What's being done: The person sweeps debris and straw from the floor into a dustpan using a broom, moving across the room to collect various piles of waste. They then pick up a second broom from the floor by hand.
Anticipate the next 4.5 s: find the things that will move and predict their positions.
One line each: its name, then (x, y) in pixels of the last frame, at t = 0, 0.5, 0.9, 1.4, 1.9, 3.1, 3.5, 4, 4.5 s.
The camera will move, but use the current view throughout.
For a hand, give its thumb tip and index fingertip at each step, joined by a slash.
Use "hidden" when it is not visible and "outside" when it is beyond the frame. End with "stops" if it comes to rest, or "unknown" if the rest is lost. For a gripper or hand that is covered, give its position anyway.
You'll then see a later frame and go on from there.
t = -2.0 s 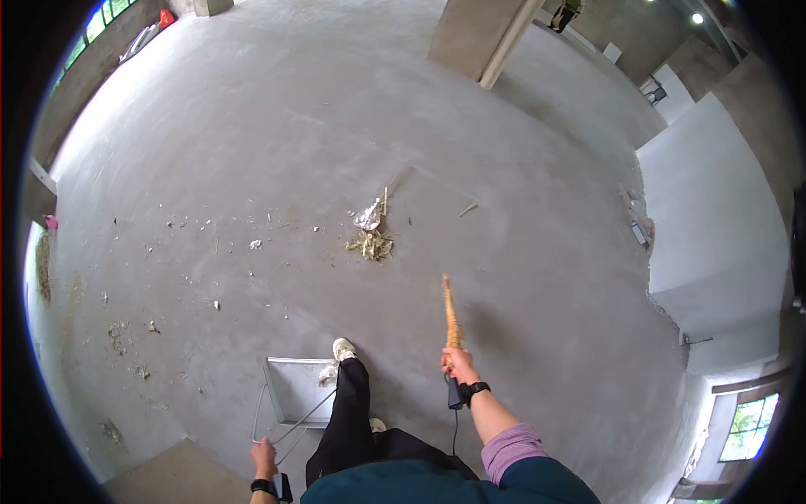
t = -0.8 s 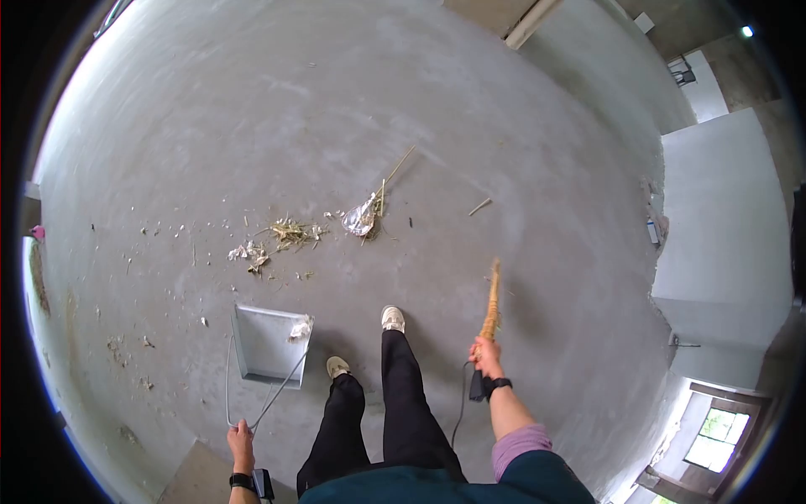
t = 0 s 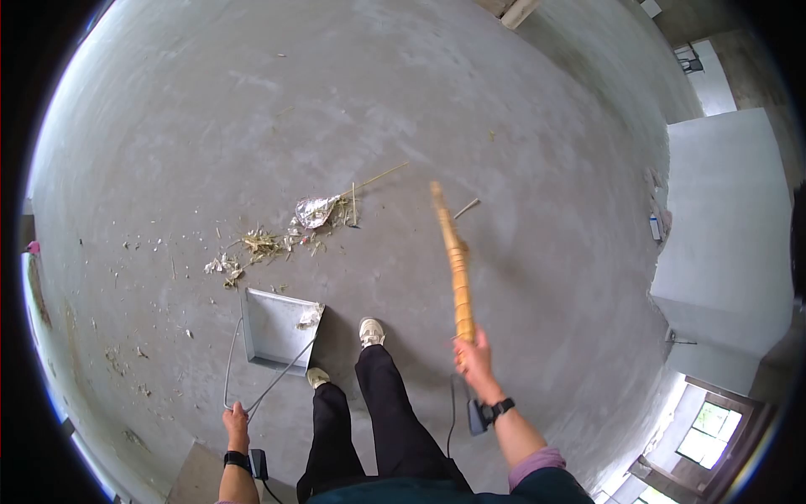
straw hand broom: (455, 255) (442, 218) (275, 267) (299, 285) (341, 312) (360, 369) (392, 374) (372, 388) (339, 405)
metal dustpan with wire handle: (282, 330) (282, 331) (276, 330) (272, 348) (238, 403) (249, 380) (250, 396) (269, 452) (227, 464)
pile of straw and foil debris: (300, 223) (300, 223) (261, 252) (253, 256) stops
left hand: (236, 402)/(241, 413) (237, 404)/(244, 412) (238, 402)/(245, 412) (220, 436)/(228, 446) (214, 468)/(216, 475) (223, 458)/(226, 463) (228, 466)/(232, 469) outside outside
right hand: (457, 342)/(470, 326) (417, 267)/(432, 256) (294, 340)/(305, 310) (342, 354)/(349, 328) (386, 376)/(396, 349) (396, 446)/(402, 438) (436, 433)/(440, 427) (417, 435)/(423, 433) (395, 451)/(399, 448)

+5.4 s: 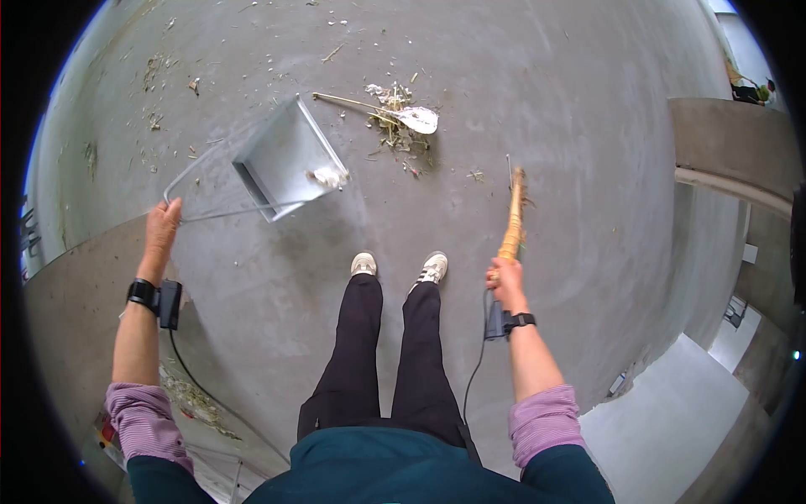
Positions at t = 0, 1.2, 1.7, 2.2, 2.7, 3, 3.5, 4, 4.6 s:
straw hand broom: (515, 220) (477, 246) (487, 263) (517, 234) (447, 202) (350, 182) (477, 150) (372, 101) (584, 232)
metal dustpan with wire handle: (290, 161) (301, 213) (301, 213) (301, 213) (301, 213) (301, 213) (301, 213) (304, 210) (315, 209)
pile of straw and foil debris: (404, 120) (404, 120) (404, 120) (404, 120) (404, 120) (404, 120) (404, 120) (322, 97) (302, 95)
left hand: (178, 200)/(175, 216) (257, 388)/(260, 389) outside outside outside (186, 376)/(185, 375) (187, 252)/(189, 250) (237, 233)/(233, 249) (267, 234)/(257, 243)
right hand: (494, 260)/(501, 259) (506, 323)/(507, 321) (515, 340)/(517, 337) (521, 264)/(520, 271) (437, 262)/(447, 258) (379, 255)/(385, 246) (473, 207)/(479, 206) (378, 166)/(385, 162) (560, 245)/(560, 247)

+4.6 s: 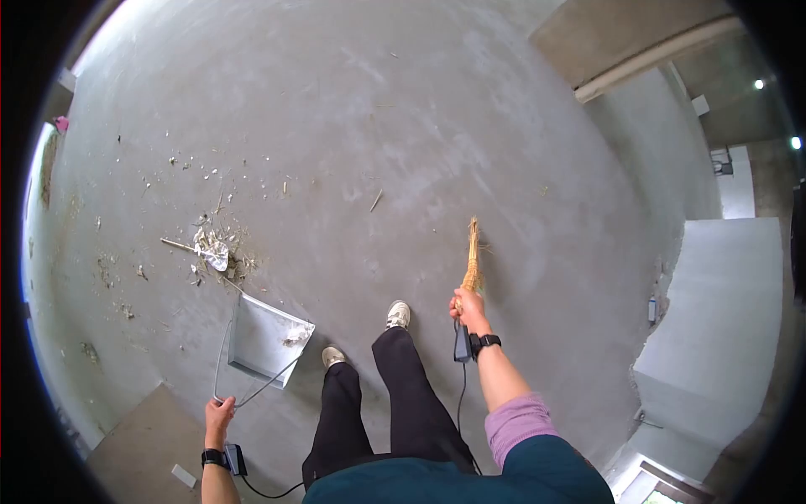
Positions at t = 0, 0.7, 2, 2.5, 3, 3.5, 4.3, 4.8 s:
straw hand broom: (474, 262) (485, 167) (444, 101) (370, 120) (411, 42) (366, 41) (351, 26) outside
metal dustpan with wire handle: (268, 339) (321, 283) (370, 255) (357, 265) (345, 257) (327, 229) (327, 182) (311, 141)
left hand: (230, 397)/(228, 405) (274, 323)/(274, 335) (350, 281)/(355, 292) (339, 290)/(345, 301) (336, 276)/(347, 287) (298, 223)/(313, 231) (295, 141)/(304, 146) (268, 73)/(271, 75)
right hand: (452, 289)/(456, 289) (490, 230)/(493, 222) (489, 147)/(482, 144) (376, 161)/(384, 155) (441, 70)/(444, 71) (400, 61)/(402, 61) (377, 36)/(378, 39) outside

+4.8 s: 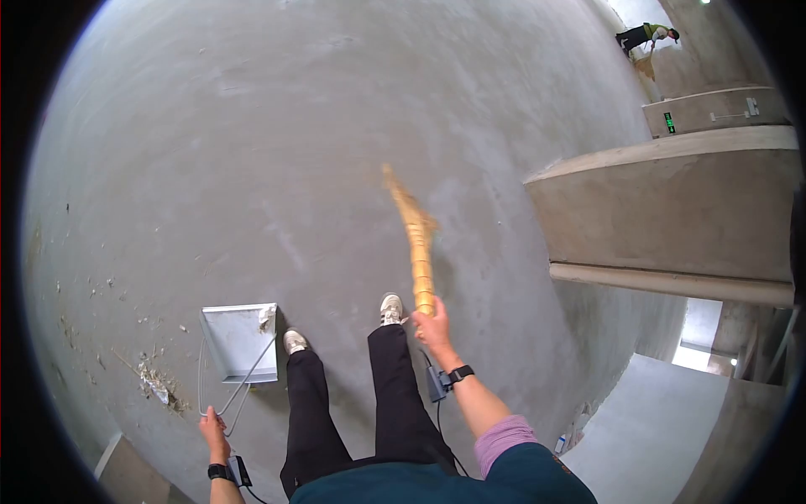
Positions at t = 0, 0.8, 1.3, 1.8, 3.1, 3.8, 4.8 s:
straw hand broom: (416, 229) (287, 324) (197, 314) (279, 332) (114, 325) (113, 290) (105, 366)
metal dustpan with wire handle: (241, 341) (166, 362) (191, 350) (209, 372) (186, 401) (182, 395) (185, 417)
left hand: (209, 407)/(214, 417) (148, 399)/(152, 406) (171, 397)/(176, 403) (199, 423)/(205, 432) (212, 461)/(220, 463) (214, 458)/(222, 459) (220, 451)/(226, 450)
right hand: (414, 313)/(433, 295) (272, 361)/(282, 358) (223, 368)/(229, 352) (278, 373)/(286, 369) (131, 341)/(135, 340) (128, 314)/(131, 312) (111, 356)/(113, 354)

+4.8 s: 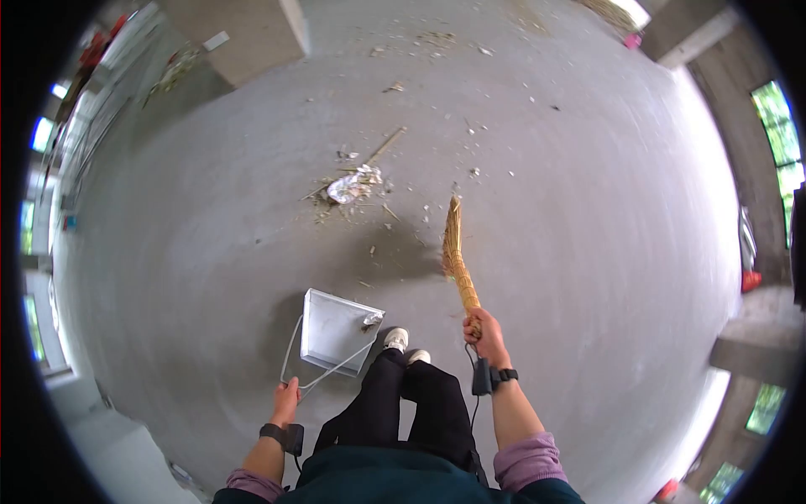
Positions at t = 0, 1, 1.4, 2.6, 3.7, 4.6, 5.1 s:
straw hand broom: (456, 258) (295, 292) (286, 326) (316, 294) (272, 278) (287, 204) (225, 273)
metal dustpan with wire handle: (339, 333) (326, 357) (339, 357) (325, 348) (316, 345) (287, 336) (290, 329)
pile of straw and foil debris: (349, 186) (349, 186) (349, 186) (349, 186) (349, 186) (380, 154) (412, 147)
left hand: (294, 379)/(297, 391) (326, 403)/(331, 408) (344, 401)/(350, 405) (331, 399)/(337, 404) (314, 399)/(323, 403) (295, 391)/(302, 397) (292, 391)/(298, 397)
right hand: (472, 312)/(473, 315) (325, 300)/(328, 302) (300, 322)/(303, 323) (343, 282)/(347, 285) (297, 271)/(300, 276) (313, 214)/(316, 217) (241, 262)/(241, 267)

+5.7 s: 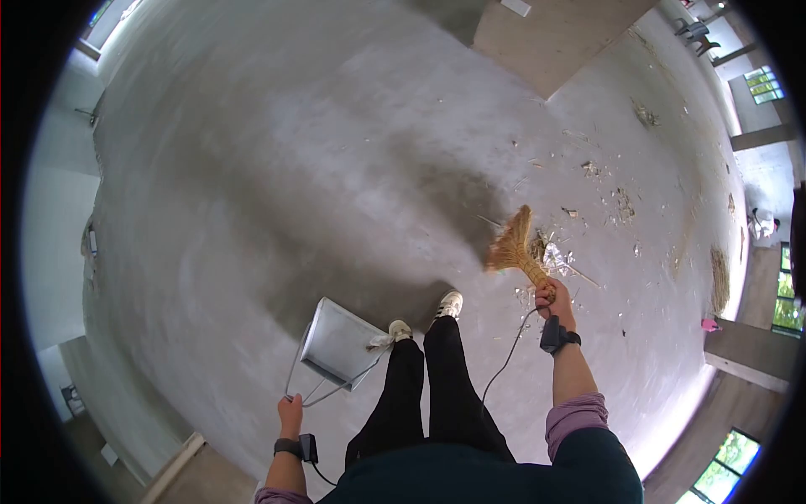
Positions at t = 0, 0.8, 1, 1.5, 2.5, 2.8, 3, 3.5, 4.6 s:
straw hand broom: (518, 251) (484, 244) (496, 214) (315, 136) (488, 98) (384, 53) (351, 47) (468, 55) (566, 126)
metal dustpan with wire handle: (343, 344) (340, 333) (336, 334) (327, 289) (308, 163) (317, 131) (328, 119) (376, 101) (515, 49)
left hand: (297, 395)/(298, 405) (303, 385)/(301, 392) (304, 382)/(301, 391) (286, 365)/(286, 377) (262, 206)/(261, 221) (276, 164)/(273, 179) (282, 151)/(277, 169) (317, 107)/(307, 119) (478, 34)/(463, 40)
right hand: (546, 278)/(542, 283) (513, 269)/(510, 272) (488, 250)/(487, 253) (346, 148)/(344, 154) (526, 136)/(520, 139) (437, 76)/(433, 83) (393, 58)/(388, 65) (503, 84)/(497, 86) (576, 173)/(573, 176)

